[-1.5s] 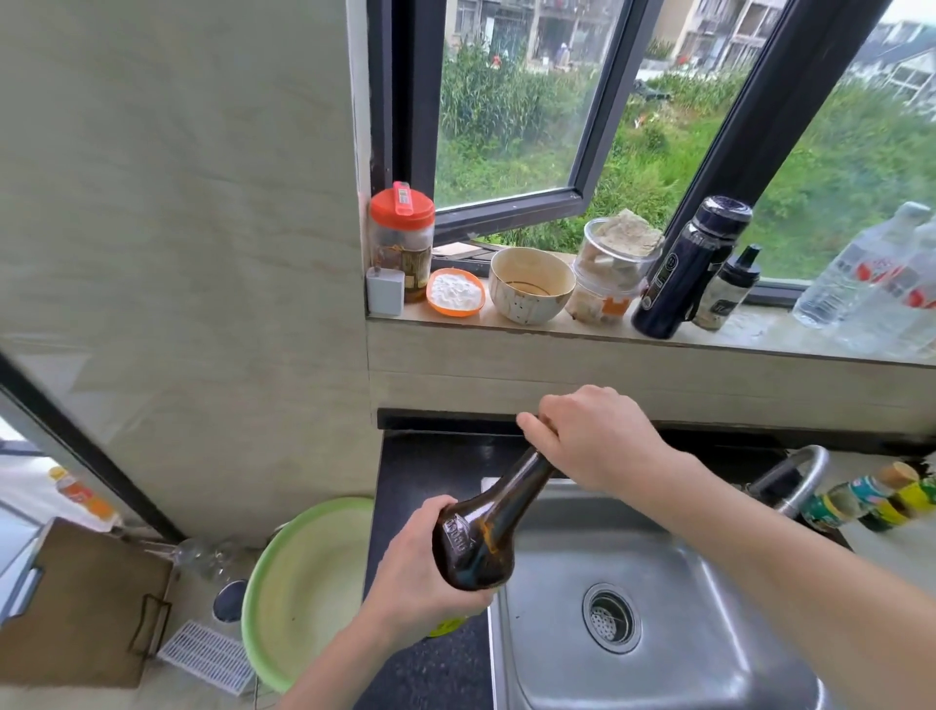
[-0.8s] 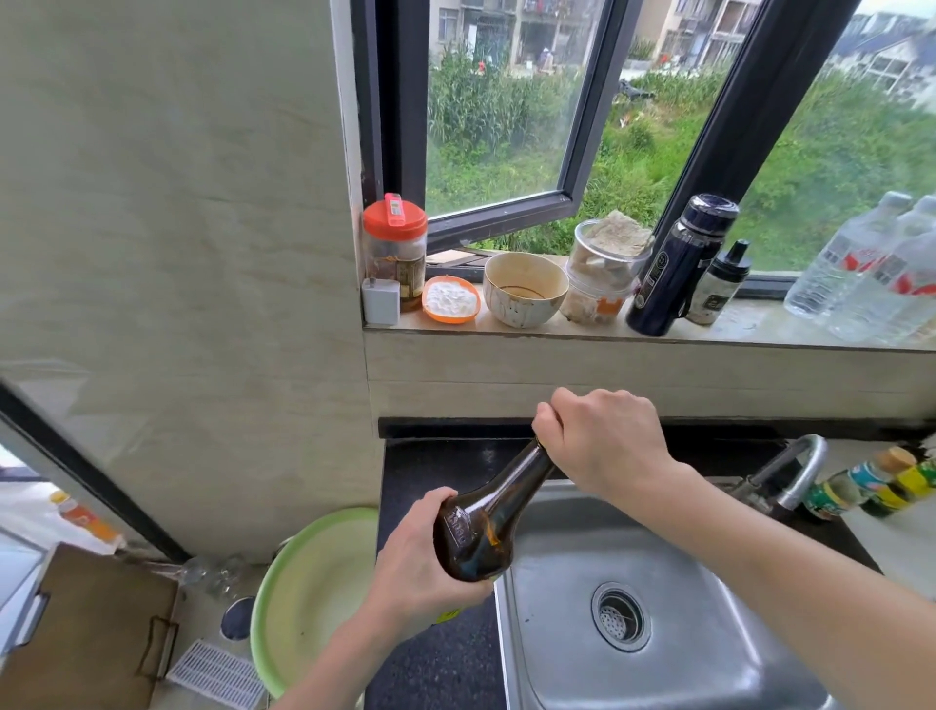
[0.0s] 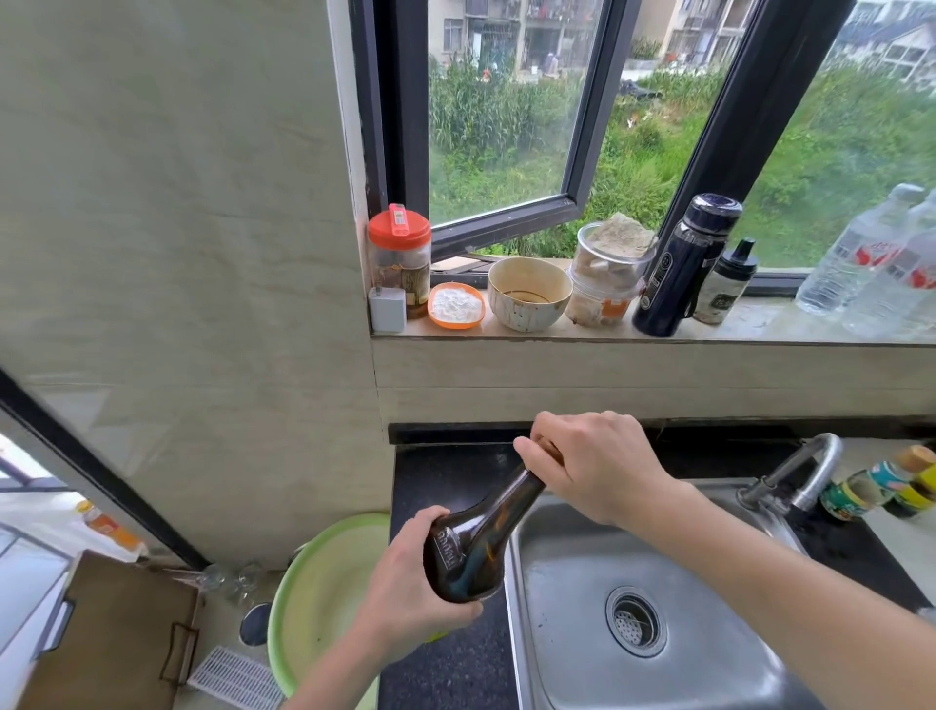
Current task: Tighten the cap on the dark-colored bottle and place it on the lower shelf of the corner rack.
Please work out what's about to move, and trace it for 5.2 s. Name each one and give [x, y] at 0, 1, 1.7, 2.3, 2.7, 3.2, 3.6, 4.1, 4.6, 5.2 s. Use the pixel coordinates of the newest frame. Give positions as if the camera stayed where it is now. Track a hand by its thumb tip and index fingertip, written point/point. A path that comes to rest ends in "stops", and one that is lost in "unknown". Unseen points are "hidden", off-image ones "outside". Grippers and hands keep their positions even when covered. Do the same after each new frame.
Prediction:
dark sauce bottle with yellow label and tan cap: [471, 550] [490, 564] [500, 570] [517, 577] [551, 583] [513, 590] [679, 701] outside hidden hidden
left hand: [484, 611]/[462, 521] [501, 623]/[477, 535] [504, 629]/[483, 536] [506, 636]/[485, 543] [517, 647]/[496, 553] [494, 663]/[502, 558] outside/[651, 654] outside outside unknown
right hand: [520, 434]/[547, 453] [560, 427]/[577, 456] [549, 438]/[566, 456] [554, 450]/[578, 467] [561, 471]/[574, 471] [522, 549]/[530, 528] [708, 645]/[722, 626] outside unknown

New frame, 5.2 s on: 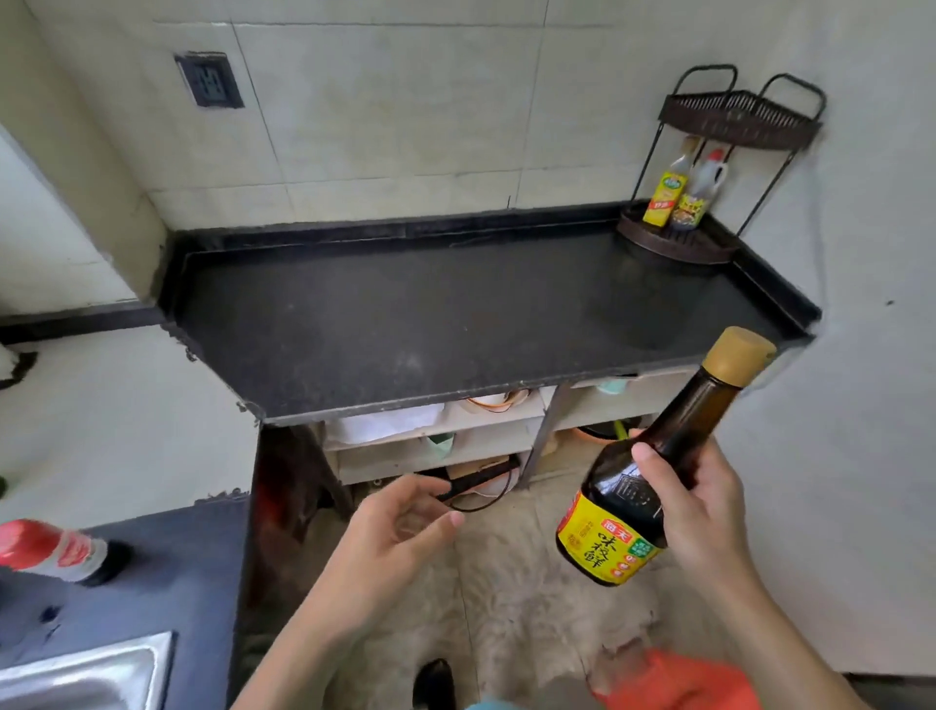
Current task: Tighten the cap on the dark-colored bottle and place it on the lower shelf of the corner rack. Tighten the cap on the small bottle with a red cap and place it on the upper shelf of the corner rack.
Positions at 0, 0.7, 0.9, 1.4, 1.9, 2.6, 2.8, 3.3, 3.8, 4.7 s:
dark sauce bottle with yellow label and tan cap: [649, 473] [756, 269] [746, 244] [733, 172] [726, 189] [725, 198] [727, 199] [727, 199] [750, 177] hidden
left hand: [460, 514]/[459, 490] [634, 300]/[631, 293] [626, 283]/[622, 277] [645, 208]/[642, 205] [673, 240]/[668, 239] [682, 250]/[677, 249] [682, 249]/[676, 249] [688, 247]/[682, 246] [659, 248]/[656, 243] [642, 441]/[632, 445]
right hand: [628, 449]/[637, 437] [731, 287]/[740, 283] [726, 267]/[732, 263] [714, 200]/[725, 190] [712, 204]/[719, 203] [711, 229]/[735, 206] [715, 229]/[740, 207] [718, 232]/[739, 218] [708, 236]/[697, 236] [644, 288]/[617, 287]

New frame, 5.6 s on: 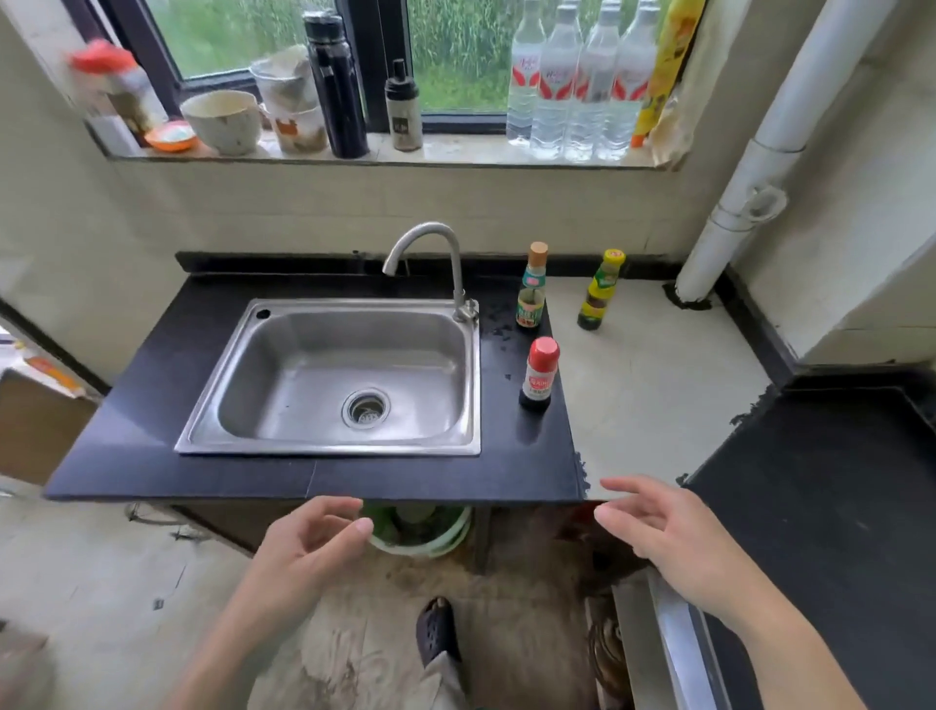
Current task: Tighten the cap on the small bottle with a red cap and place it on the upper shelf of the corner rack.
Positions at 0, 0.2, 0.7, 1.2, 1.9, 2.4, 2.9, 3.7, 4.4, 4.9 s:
small white-labeled bottle with red cap: [540, 375] [540, 375] [540, 375] [548, 331] [543, 260] [533, 267] [534, 268] [540, 280] stops
left hand: [376, 530]/[375, 512] [393, 396]/[394, 391] [436, 360]/[430, 362] [481, 325]/[475, 315] [544, 278]/[534, 267] [533, 291]/[529, 274] [533, 292]/[529, 277] [528, 293]/[513, 281] [523, 295]/[507, 285] [523, 294]/[502, 284]
right hand: [594, 510]/[592, 480] [562, 408]/[563, 389] [536, 354]/[552, 326] [544, 316]/[550, 292] [530, 197]/[541, 200] [521, 207]/[533, 211] [525, 200]/[535, 211] [547, 217]/[559, 229] [520, 212]/[537, 226] [532, 220]/[549, 235]

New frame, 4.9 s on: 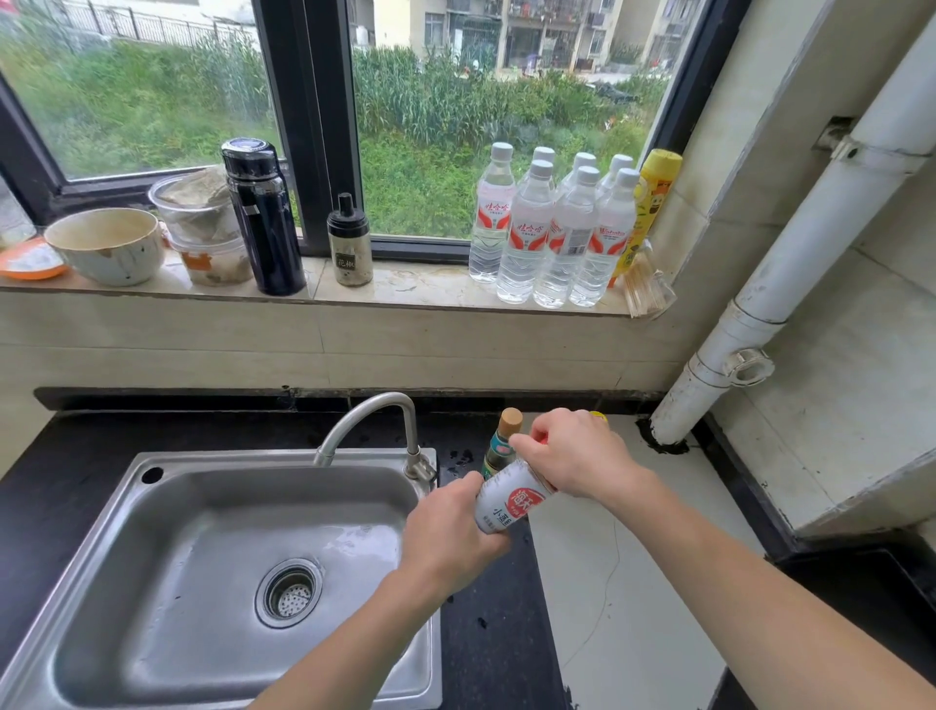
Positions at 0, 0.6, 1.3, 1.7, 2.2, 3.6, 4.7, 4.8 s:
small white-labeled bottle with red cap: [515, 492] [504, 490] [529, 503] [558, 501] [541, 494] hidden hidden hidden
left hand: [505, 530]/[477, 512] [505, 547]/[493, 524] [529, 561]/[519, 539] [552, 542]/[529, 522] [540, 565]/[522, 531] unknown
right hand: [515, 430]/[537, 450] [497, 437]/[504, 439] [521, 455]/[526, 448] [553, 445]/[561, 459] [535, 478]/[545, 457] unknown

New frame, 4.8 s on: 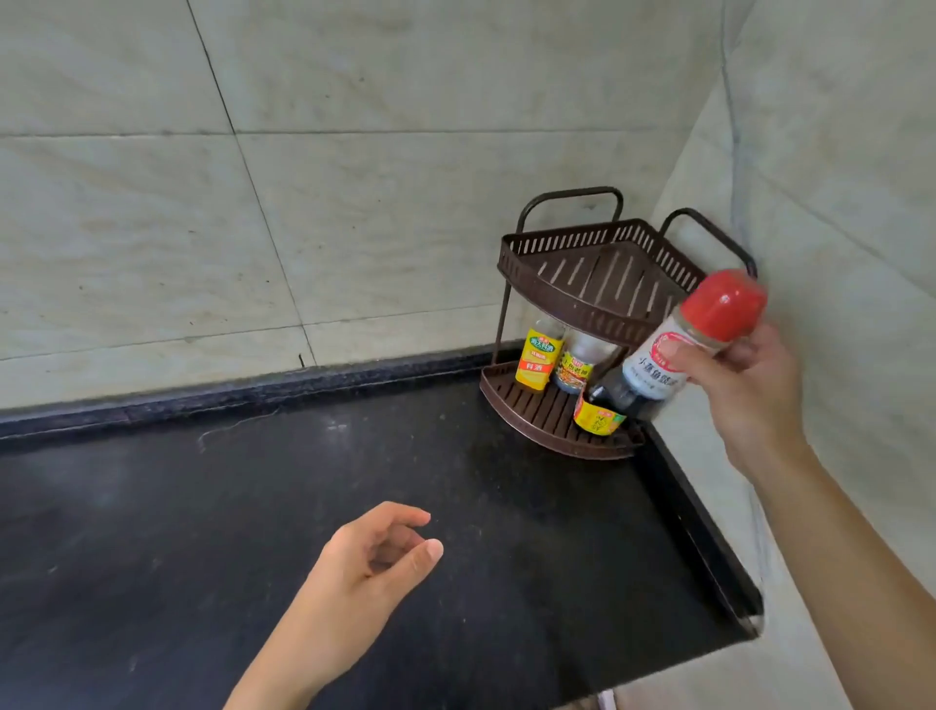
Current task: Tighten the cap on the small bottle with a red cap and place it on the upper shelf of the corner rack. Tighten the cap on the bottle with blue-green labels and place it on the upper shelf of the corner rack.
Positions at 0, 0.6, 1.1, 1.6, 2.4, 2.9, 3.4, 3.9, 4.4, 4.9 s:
small white-labeled bottle with red cap: [674, 351] [645, 207] [642, 204] [668, 195] hidden hidden hidden hidden hidden hidden
left hand: [436, 539]/[437, 524] [500, 481]/[495, 470] [497, 480]/[489, 467] [468, 479]/[451, 480] outside unknown
right hand: [662, 354]/[691, 320] [628, 213]/[650, 188] [621, 237]/[641, 218] [676, 267]/[668, 251] [426, 553]/[409, 518] outside unknown

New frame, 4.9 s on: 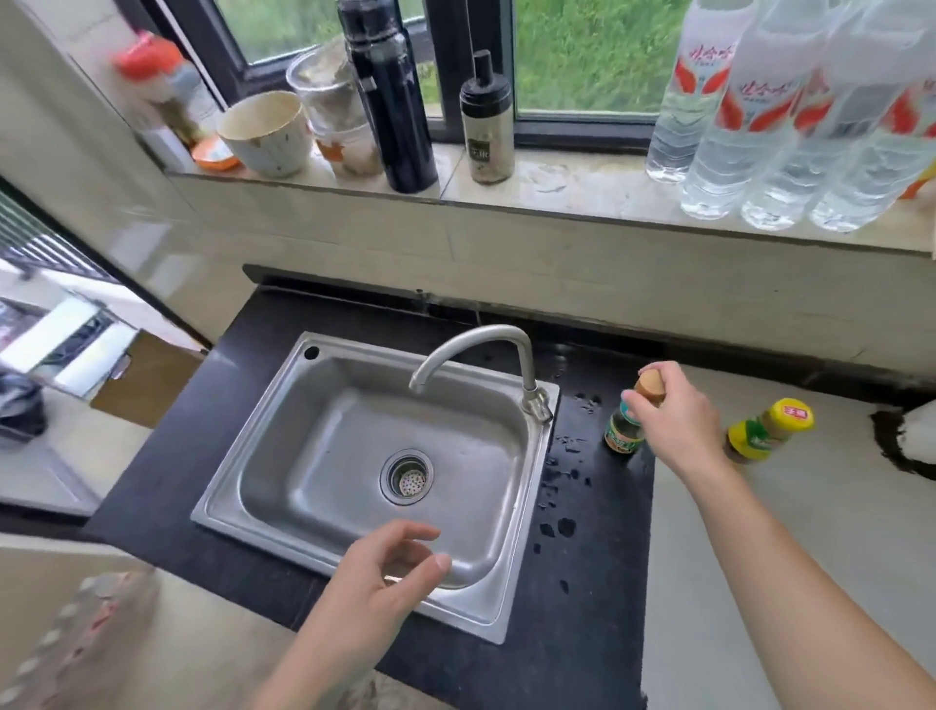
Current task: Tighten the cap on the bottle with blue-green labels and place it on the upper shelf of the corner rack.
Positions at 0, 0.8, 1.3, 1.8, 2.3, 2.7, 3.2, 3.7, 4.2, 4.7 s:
clear bottle with blue-green labels: [630, 416] [697, 477] [703, 494] [705, 488] [674, 472] [666, 478] [669, 483] [669, 496] [655, 502] [645, 506]
left hand: [453, 563]/[446, 543] [647, 559]/[652, 416] [666, 562]/[651, 514] [672, 553]/[657, 505] [646, 528]/[630, 485] [641, 549]/[626, 514] [646, 551]/[639, 520] [638, 569]/[642, 537] [631, 583]/[629, 546] [623, 589]/[629, 551]
right hand: [627, 391]/[642, 380] [724, 434]/[759, 423] [803, 403]/[842, 483] [839, 395]/[870, 463] [841, 385]/[850, 430] [793, 391]/[807, 450] [810, 388]/[837, 466] [803, 418]/[820, 471] [770, 439]/[795, 489] [777, 445]/[782, 467]

